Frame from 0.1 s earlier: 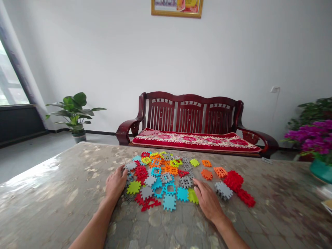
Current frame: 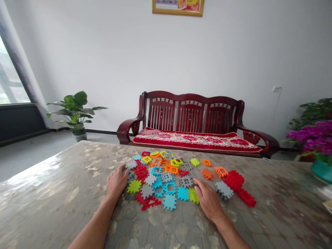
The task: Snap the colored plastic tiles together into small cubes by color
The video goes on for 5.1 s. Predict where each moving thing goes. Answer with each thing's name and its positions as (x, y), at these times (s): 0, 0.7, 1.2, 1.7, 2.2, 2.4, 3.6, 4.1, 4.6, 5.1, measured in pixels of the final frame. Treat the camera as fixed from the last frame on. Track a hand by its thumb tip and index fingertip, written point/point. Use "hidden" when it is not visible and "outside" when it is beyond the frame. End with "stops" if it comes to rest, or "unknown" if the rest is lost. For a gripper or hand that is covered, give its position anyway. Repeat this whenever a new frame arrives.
orange plastic tile: (173, 170) (173, 170) (173, 170) (173, 170) (173, 170) (173, 170) (175, 172) (181, 169) (198, 174) (195, 171)
right hand: (197, 187)/(192, 180) (197, 188)/(192, 181) (198, 190)/(193, 183) (178, 174)/(178, 168) (173, 173)/(176, 166) (172, 171)/(176, 165) (182, 172)/(179, 165) (181, 171)/(183, 161) (204, 161)/(202, 157) (200, 174)/(193, 166)

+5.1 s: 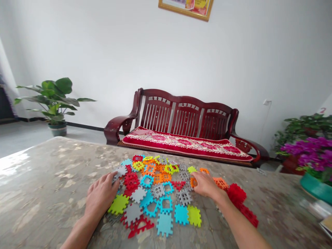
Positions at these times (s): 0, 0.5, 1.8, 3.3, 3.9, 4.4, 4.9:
orange plastic tile: (193, 182) (204, 169) (206, 172) (206, 172) (206, 172) (206, 172) hidden
orange frame tile: hidden hidden hidden (162, 176) (174, 178) (175, 178) (205, 167)
lime green frame tile: (172, 168) (172, 168) (169, 169) (167, 184) stops
right hand: (198, 186)/(191, 175) (210, 173)/(202, 164) (173, 176)/(168, 171) (164, 170)/(164, 171) (178, 172)/(175, 173) (177, 187)/(173, 174) (206, 172)/(200, 162)

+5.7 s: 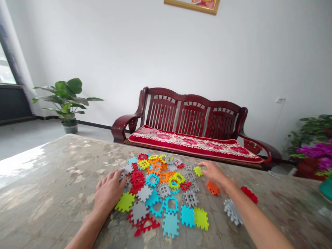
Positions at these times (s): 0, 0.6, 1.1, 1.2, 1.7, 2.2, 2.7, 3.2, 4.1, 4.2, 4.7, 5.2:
orange cutout tile: (167, 176) (167, 176) (164, 176) (164, 176) (164, 173) (177, 164) (184, 164) (185, 173) (186, 179) (185, 178) (185, 178) (213, 168)
orange lattice tile: hidden hidden hidden hidden (164, 178) (179, 174) (185, 174) (187, 179) stops
right hand: (204, 172)/(197, 166) (168, 176)/(166, 174) (162, 184)/(163, 174) (162, 186)/(162, 173) (166, 177)/(162, 171) (177, 164)/(175, 161) (185, 163)/(183, 162) (187, 171)/(182, 165) (188, 188)/(183, 171) (187, 189)/(183, 172) (186, 187)/(182, 174) (213, 172)/(209, 160)

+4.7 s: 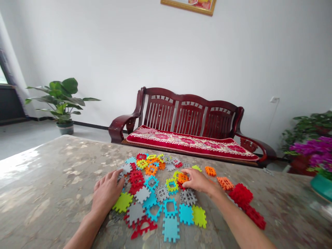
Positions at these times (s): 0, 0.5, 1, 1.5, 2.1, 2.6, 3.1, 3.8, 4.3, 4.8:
orange cutout tile: (183, 176) (210, 166) (210, 169) (212, 169) (212, 169) (212, 169) (212, 169) hidden hidden hidden
orange lattice tile: (183, 179) (183, 179) (183, 179) (182, 179) (187, 174) (185, 177) (196, 168) (211, 170) hidden hidden
right hand: (184, 186)/(180, 172) (210, 170)/(207, 159) (215, 174)/(208, 162) (183, 187)/(180, 172) (188, 172)/(185, 173) (186, 185)/(182, 172) (196, 174)/(195, 162) (216, 167)/(214, 159) unknown

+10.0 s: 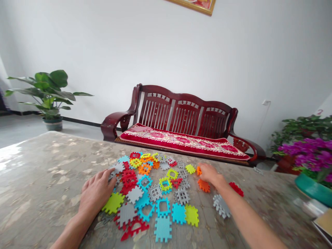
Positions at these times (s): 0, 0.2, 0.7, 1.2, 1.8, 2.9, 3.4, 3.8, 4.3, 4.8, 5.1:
orange lattice tile: (200, 170) (200, 169) (205, 165) (202, 168) (205, 171) (205, 171) (205, 171) (205, 171) (205, 171) (204, 172) (203, 173)
right hand: (200, 176)/(198, 168) (201, 174)/(199, 168) (208, 169)/(202, 159) (205, 176)/(198, 161) (203, 172)/(201, 158) (207, 175)/(202, 160) unknown

